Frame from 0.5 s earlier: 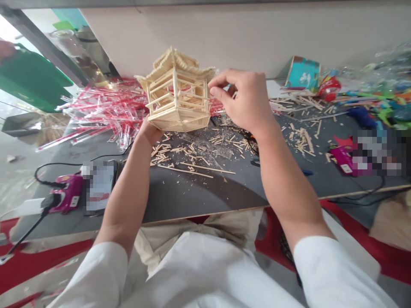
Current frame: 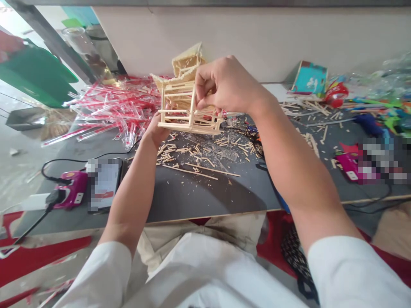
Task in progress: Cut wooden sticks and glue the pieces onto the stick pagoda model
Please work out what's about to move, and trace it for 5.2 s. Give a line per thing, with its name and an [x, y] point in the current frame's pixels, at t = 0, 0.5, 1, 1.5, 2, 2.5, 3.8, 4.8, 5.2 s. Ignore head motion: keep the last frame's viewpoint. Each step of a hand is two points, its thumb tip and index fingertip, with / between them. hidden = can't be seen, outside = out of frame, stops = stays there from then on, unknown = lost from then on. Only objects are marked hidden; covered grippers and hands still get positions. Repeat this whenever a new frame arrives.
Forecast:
wooden stick pagoda model: [189, 96] [192, 95] [190, 96] [194, 95] [196, 98] [195, 97] [196, 98] [210, 105] [217, 108]
left hand: [172, 101]/[177, 110] [172, 101]/[175, 109] [171, 100]/[172, 111] [170, 99]/[174, 109] [176, 99]/[177, 110] [176, 102]/[176, 111] [177, 102]/[176, 112] [182, 102]/[180, 113] [186, 99]/[181, 113]
right hand: [198, 110]/[198, 104] [197, 118]/[202, 112] [197, 120]/[198, 116] [201, 116]/[200, 116] [205, 120]/[200, 115] [204, 111]/[202, 114] [211, 118]/[216, 125] [212, 142]/[217, 144] [213, 148]/[225, 154]

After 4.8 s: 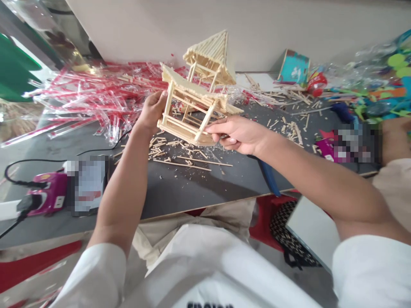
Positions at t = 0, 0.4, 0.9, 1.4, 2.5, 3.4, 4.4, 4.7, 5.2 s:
wooden stick pagoda model: [200, 92] [208, 95] [209, 96] [208, 96] [209, 97] [208, 96] stops
right hand: [204, 132]/[211, 134] [206, 138]/[219, 143] [207, 142]/[223, 148] [208, 140]/[218, 145] [208, 142]/[210, 143] [209, 138]/[217, 144] [208, 138]/[220, 140] [209, 138]/[223, 140] [215, 133]/[221, 136]

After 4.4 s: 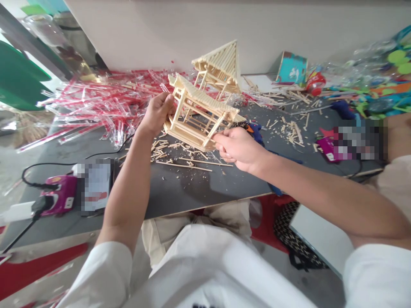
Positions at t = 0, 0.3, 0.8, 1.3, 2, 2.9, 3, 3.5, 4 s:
left hand: [173, 95]/[172, 106] [173, 95]/[172, 106] [174, 95]/[171, 109] [172, 97]/[175, 105] [172, 97]/[178, 97] [174, 97]/[179, 100] stops
right hand: [208, 139]/[219, 141] [209, 140]/[221, 140] [214, 135]/[220, 137] [212, 140]/[213, 141] [214, 137]/[226, 137] [213, 138]/[220, 137] [213, 139]/[220, 137] [219, 136]/[223, 138] [244, 133]/[251, 143]

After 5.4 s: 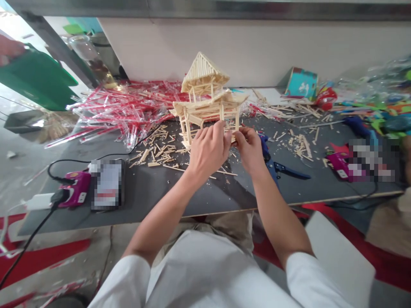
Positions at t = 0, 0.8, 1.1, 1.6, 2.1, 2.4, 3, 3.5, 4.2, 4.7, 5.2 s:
wooden stick pagoda model: [208, 104] [221, 104] [220, 105] [218, 104] [213, 102] stops
small flat wooden stick piece: hidden [211, 116] [196, 131] [192, 140] [199, 144] [201, 146] [208, 149] [209, 151] stops
left hand: [228, 132]/[226, 126] [209, 121]/[214, 110] [204, 136]/[201, 129] [199, 143]/[197, 140] [205, 147]/[201, 142] [205, 148]/[203, 142] [208, 157]/[209, 146] [210, 157]/[211, 152] [210, 157]/[211, 154] [210, 157]/[211, 155] [210, 159]/[211, 159]
right hand: [233, 129]/[236, 131] [238, 137]/[240, 138] [239, 137]/[240, 137] [238, 128]/[241, 132] [238, 119]/[240, 124] [264, 117]/[262, 119] [214, 152]/[209, 150] [214, 154]/[210, 153] [211, 156]/[210, 156] [211, 156]/[209, 155] [212, 157]/[211, 159]

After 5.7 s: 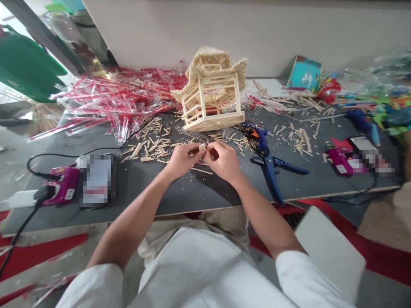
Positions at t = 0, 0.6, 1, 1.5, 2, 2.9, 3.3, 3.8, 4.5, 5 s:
left hand: [207, 153]/[206, 154] [208, 152]/[208, 152] [204, 152]/[209, 147] [205, 152]/[208, 149] [202, 156]/[206, 153] [206, 156]/[207, 162] [207, 157]/[213, 159] [205, 158]/[210, 161] [204, 150]/[208, 146] [202, 152]/[208, 144]
right hand: [208, 152]/[208, 155] [217, 143]/[218, 153] [213, 146]/[211, 145] [212, 150]/[210, 147] [209, 150]/[206, 150] [211, 148]/[208, 148] [211, 149]/[208, 149] [212, 148]/[209, 150] stops

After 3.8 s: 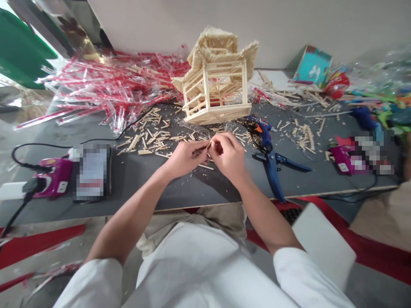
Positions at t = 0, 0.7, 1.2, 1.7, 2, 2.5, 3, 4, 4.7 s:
small flat wooden stick piece: [209, 144] [208, 141] [209, 140] [210, 140] [209, 141] [210, 143] [209, 144] [209, 147] [207, 153]
left hand: [207, 152]/[212, 155] [206, 144]/[210, 140] [204, 146]/[211, 137] [204, 146]/[211, 137] [204, 147]/[211, 138] [204, 148]/[211, 141] [204, 147]/[211, 142] [205, 150]/[211, 146] [210, 148]/[213, 152]
right hand: [214, 142]/[211, 144] [211, 142]/[212, 143] [213, 144]/[215, 144] [212, 143]/[217, 142] [211, 145]/[218, 149] [211, 146]/[217, 153] [211, 146]/[217, 152] [213, 147]/[216, 154] [213, 150]/[222, 157]

